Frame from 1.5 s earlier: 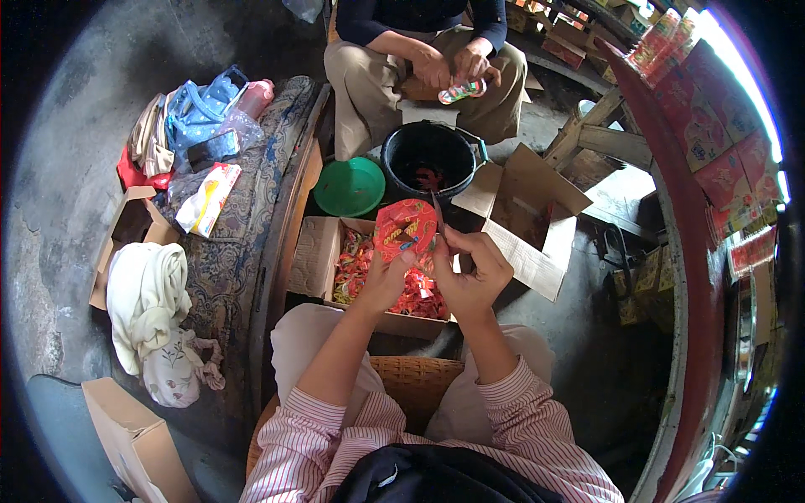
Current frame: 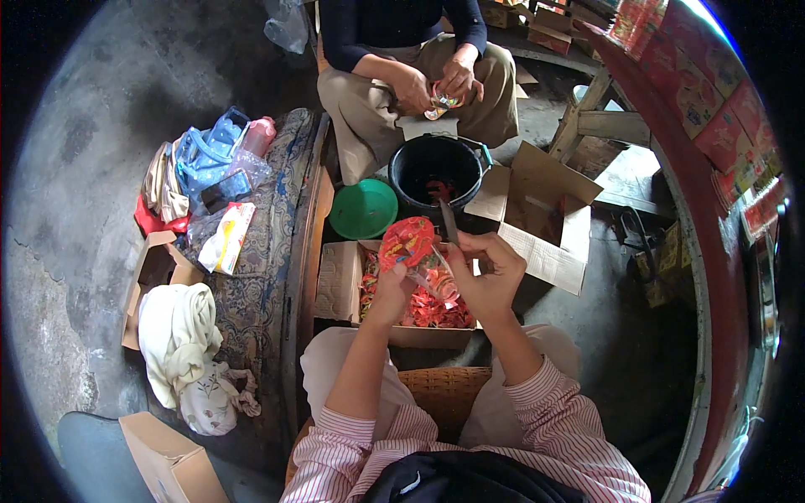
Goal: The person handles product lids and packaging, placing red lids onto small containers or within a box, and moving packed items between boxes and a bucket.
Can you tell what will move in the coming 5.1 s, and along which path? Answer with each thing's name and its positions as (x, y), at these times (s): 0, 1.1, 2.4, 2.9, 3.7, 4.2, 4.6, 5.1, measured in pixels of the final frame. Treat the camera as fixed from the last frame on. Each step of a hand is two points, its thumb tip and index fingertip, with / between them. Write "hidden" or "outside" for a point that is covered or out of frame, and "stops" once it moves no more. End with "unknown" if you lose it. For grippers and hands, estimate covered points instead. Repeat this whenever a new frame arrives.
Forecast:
left hand: (400, 261)/(418, 230) (436, 277)/(426, 243) (422, 261)/(418, 238) (423, 263)/(424, 236) (419, 263)/(419, 234) (435, 282)/(425, 243) (436, 268)/(426, 239) (439, 273)/(430, 243)

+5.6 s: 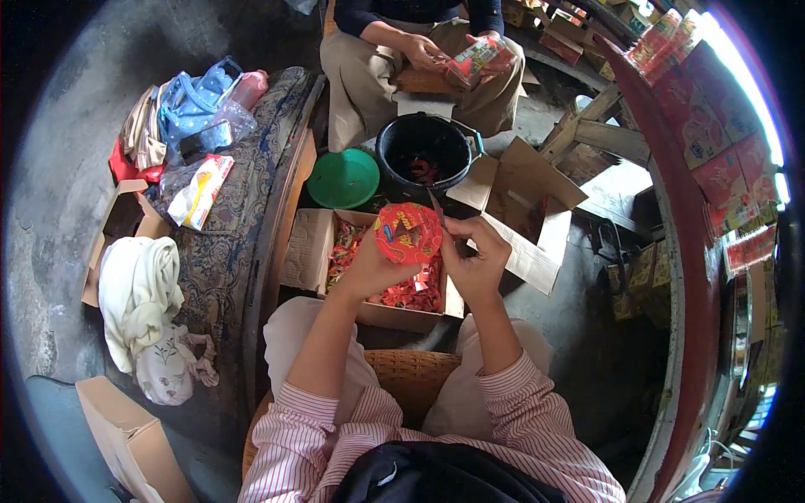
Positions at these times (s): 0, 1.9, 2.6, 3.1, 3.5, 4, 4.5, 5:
plastic cup with red lid: (409, 234) (401, 216) (410, 224) stops
left hand: (427, 268)/(418, 216) (415, 233)/(401, 197) (426, 249)/(411, 209) (422, 245)/(412, 209) (421, 243)/(413, 208) (419, 241)/(406, 203) (423, 249)/(412, 212) (420, 247)/(411, 207)

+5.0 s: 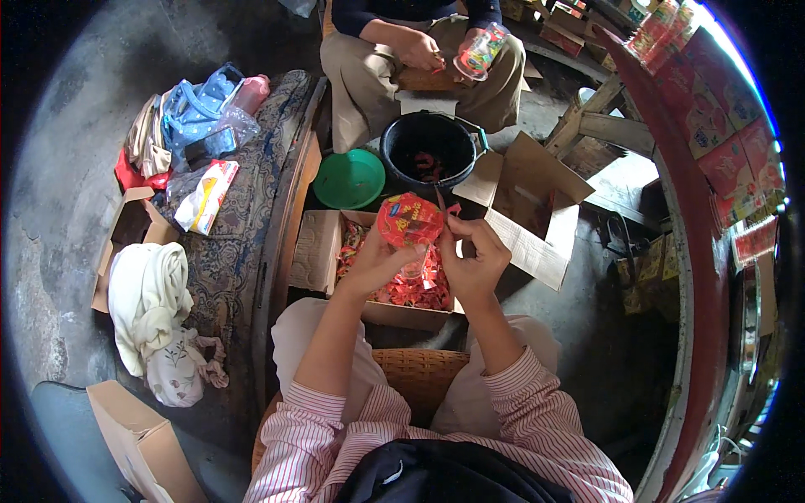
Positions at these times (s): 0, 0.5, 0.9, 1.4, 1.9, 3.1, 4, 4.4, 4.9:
left hand: (423, 246)/(413, 206) (424, 253)/(416, 210) (432, 249)/(415, 202) (434, 247)/(419, 210) (439, 259)/(427, 215) (427, 236)/(416, 203) (432, 238)/(414, 200) (430, 246)/(413, 203) (419, 235)/(407, 199)

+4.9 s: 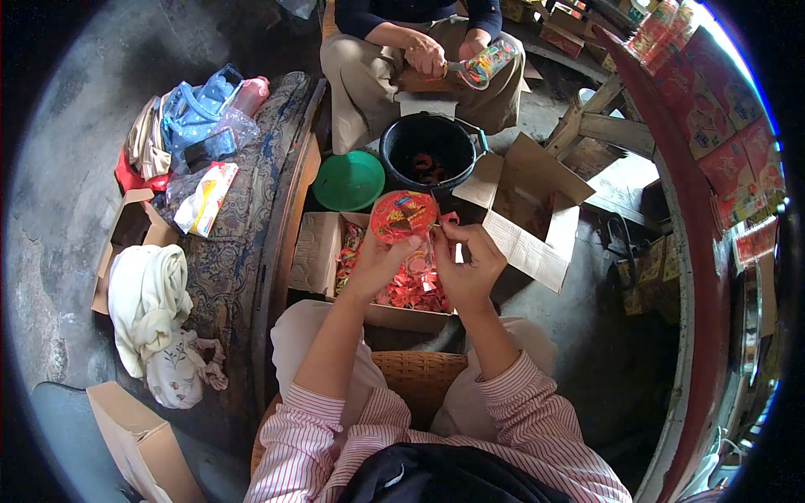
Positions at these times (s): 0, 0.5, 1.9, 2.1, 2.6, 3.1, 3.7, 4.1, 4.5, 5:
left hand: (418, 237)/(406, 201) (425, 252)/(416, 208) (427, 240)/(408, 206) (428, 240)/(409, 204) (433, 246)/(416, 205) (424, 249)/(413, 210) (420, 241)/(407, 206) (423, 245)/(405, 204) (425, 248)/(410, 209) (422, 242)/(407, 208)

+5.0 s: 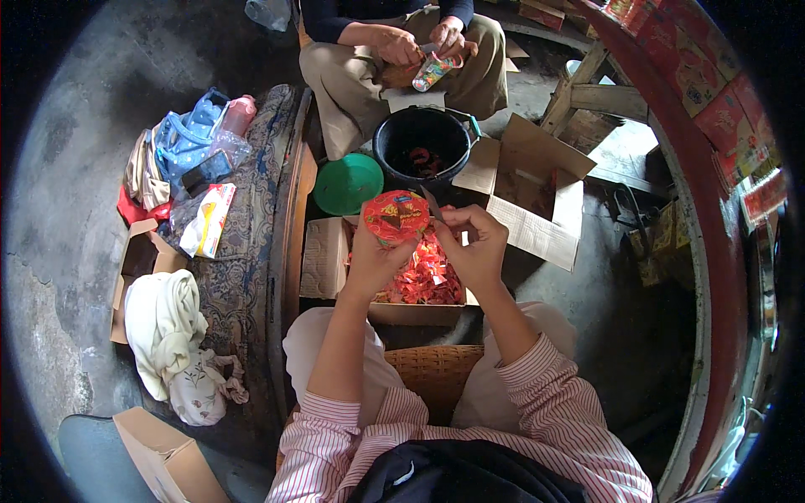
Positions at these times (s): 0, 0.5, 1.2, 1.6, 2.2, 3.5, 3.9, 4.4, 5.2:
plastic cup with red lid: (396, 218) (404, 218) (410, 226) (411, 224) (416, 227) (404, 218) (405, 223) (410, 230) (401, 224)
left hand: (420, 237)/(401, 204) (424, 241)/(409, 205) (427, 251)/(422, 219) (431, 247)/(419, 212) (438, 246)/(411, 203) (423, 244)/(405, 206) (428, 245)/(407, 206) (431, 253)/(418, 215) (422, 250)/(406, 213)

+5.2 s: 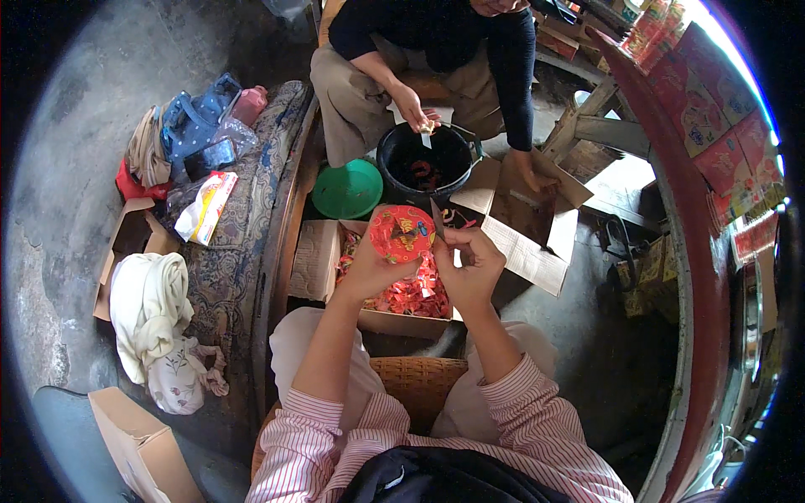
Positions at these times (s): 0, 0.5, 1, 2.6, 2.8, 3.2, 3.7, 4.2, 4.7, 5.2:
plastic cup with red lid: (402, 234) (404, 229) (409, 231) (395, 221) (353, 209) (349, 211) (379, 220) (380, 218) (388, 221) (391, 222)
small knife: (438, 221) (438, 227) (441, 216) (448, 210) (412, 227) (401, 239) (441, 199) (402, 225) (403, 224) (415, 229)
left hand: (420, 261)/(408, 224) (427, 254)/(412, 214) (427, 258)/(415, 217) (413, 240)/(403, 210) (381, 224)/(362, 198) (374, 224)/(351, 196) (399, 239)/(380, 206) (403, 235)/(376, 198) (402, 241)/(376, 197) (405, 243)/(377, 196)
right hand: (439, 240)/(444, 232) (439, 242)/(445, 234) (441, 237)/(446, 230) (442, 228)/(448, 220) (417, 245)/(420, 222) (406, 250)/(409, 228) (436, 225)/(436, 211) (407, 242)/(413, 228) (412, 245)/(415, 237) (424, 237)/(428, 231)

